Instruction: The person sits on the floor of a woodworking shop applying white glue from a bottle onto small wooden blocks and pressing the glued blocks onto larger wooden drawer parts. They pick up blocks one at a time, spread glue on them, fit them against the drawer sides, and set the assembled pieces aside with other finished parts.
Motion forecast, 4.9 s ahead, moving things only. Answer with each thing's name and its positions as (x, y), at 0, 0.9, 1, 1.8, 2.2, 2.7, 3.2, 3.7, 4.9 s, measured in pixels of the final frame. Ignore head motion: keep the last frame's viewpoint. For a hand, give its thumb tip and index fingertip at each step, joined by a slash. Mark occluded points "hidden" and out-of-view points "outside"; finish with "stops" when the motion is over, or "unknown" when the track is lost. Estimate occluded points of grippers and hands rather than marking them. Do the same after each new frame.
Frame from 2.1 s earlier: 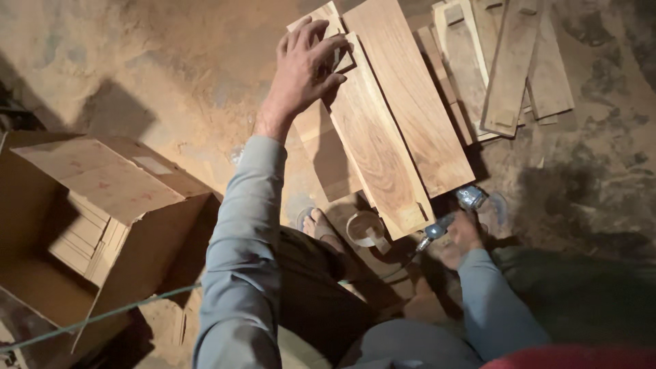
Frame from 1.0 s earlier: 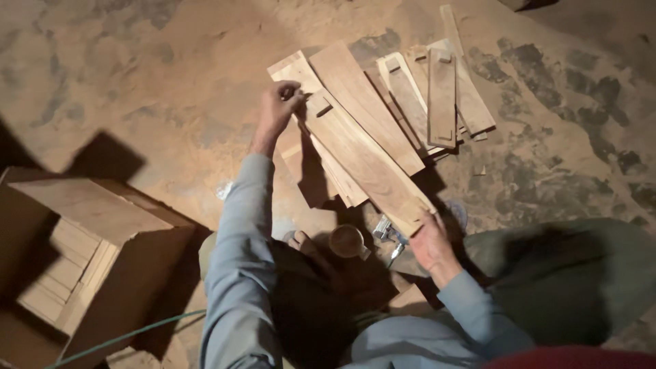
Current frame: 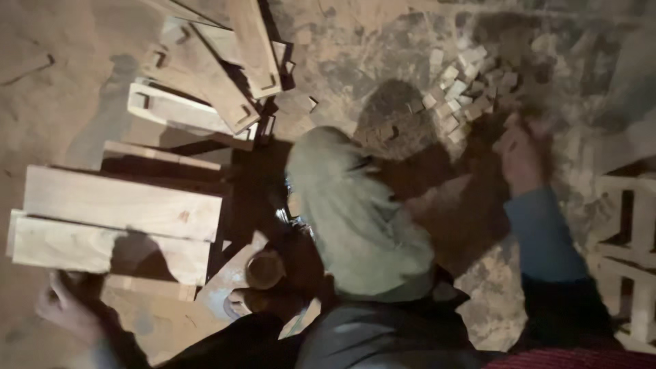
pair of small wooden blocks: hidden hidden hidden hidden (446, 106) (325, 149) (232, 282) (226, 282) (102, 342)
small wooden cube: hidden (127, 258) (126, 259) (138, 251) stops
left hand: (55, 272)/(78, 275) (134, 262)/(107, 269) (131, 261)/(104, 270) (118, 280)/(102, 296) (188, 283)/(184, 294) (288, 212)/(283, 195) (219, 294)/(215, 274) (219, 286)/(214, 270) (107, 360)/(94, 327)
right hand: (508, 120)/(513, 121) (452, 119)/(458, 119) (451, 119)/(458, 118) (440, 105)/(451, 102) (439, 106)/(448, 98) (340, 163)/(320, 131) (252, 288)/(215, 283) (234, 295)/(202, 292) (273, 260)/(271, 253)

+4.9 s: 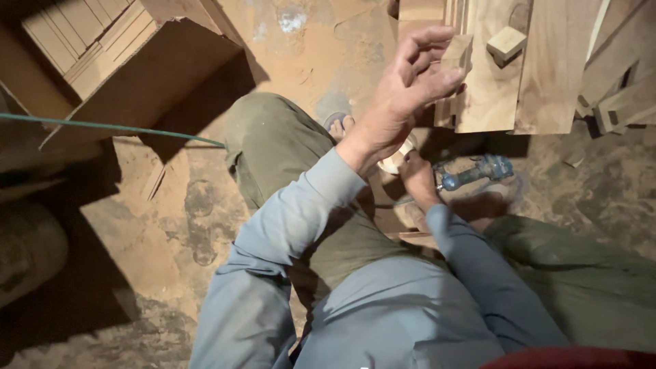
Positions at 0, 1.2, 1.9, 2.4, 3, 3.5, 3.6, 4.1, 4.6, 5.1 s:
pair of small wooden blocks: (454, 56) (462, 117) (463, 130) (461, 122) (459, 125) (456, 128) (457, 132) (461, 121) (446, 132) (454, 160)
flat wooden glue spreader: (406, 152) (518, 157) (502, 147) (471, 163) (496, 154) (506, 166) (501, 155) (496, 183) (473, 201) (473, 197)
left hand: (452, 78)/(452, 31) (429, 140)/(487, 74) (432, 158)/(491, 83) (430, 157)/(482, 78) (425, 157)/(480, 79) (423, 161)/(481, 78) (427, 167)/(484, 84) (437, 173)/(473, 69) (450, 179)/(444, 86) (419, 191)/(481, 116)
right hand: (399, 157)/(404, 153) (534, 193)/(537, 168) (502, 191)/(520, 162) (463, 202)/(484, 179) (487, 194)/(511, 173) (491, 206)/(516, 182) (495, 203)/(517, 178) (507, 229)/(518, 200) (480, 246)/(484, 210) (521, 221)/(497, 204)

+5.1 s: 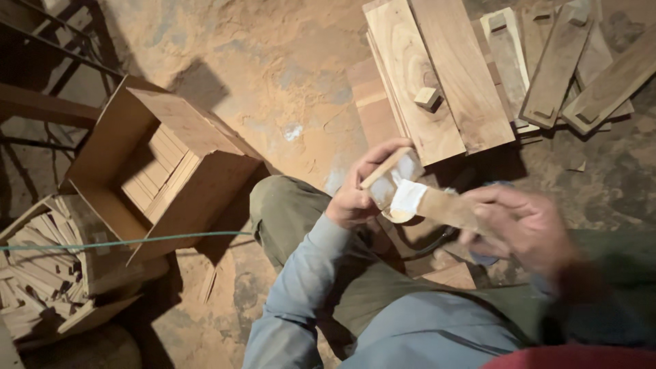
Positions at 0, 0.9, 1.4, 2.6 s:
pair of small wooden blocks: (393, 176) (408, 178) (402, 169) (459, 145)
flat wooden glue spreader: (436, 205) (482, 199) (477, 215) hidden
left hand: (367, 201)/(407, 144) (378, 188)/(428, 155) (380, 180)/(419, 150) (428, 133)/(462, 120)
right hand: (480, 212)/(459, 205) (518, 200)/(503, 193) (521, 215)/(512, 207) (452, 165)/(470, 120)

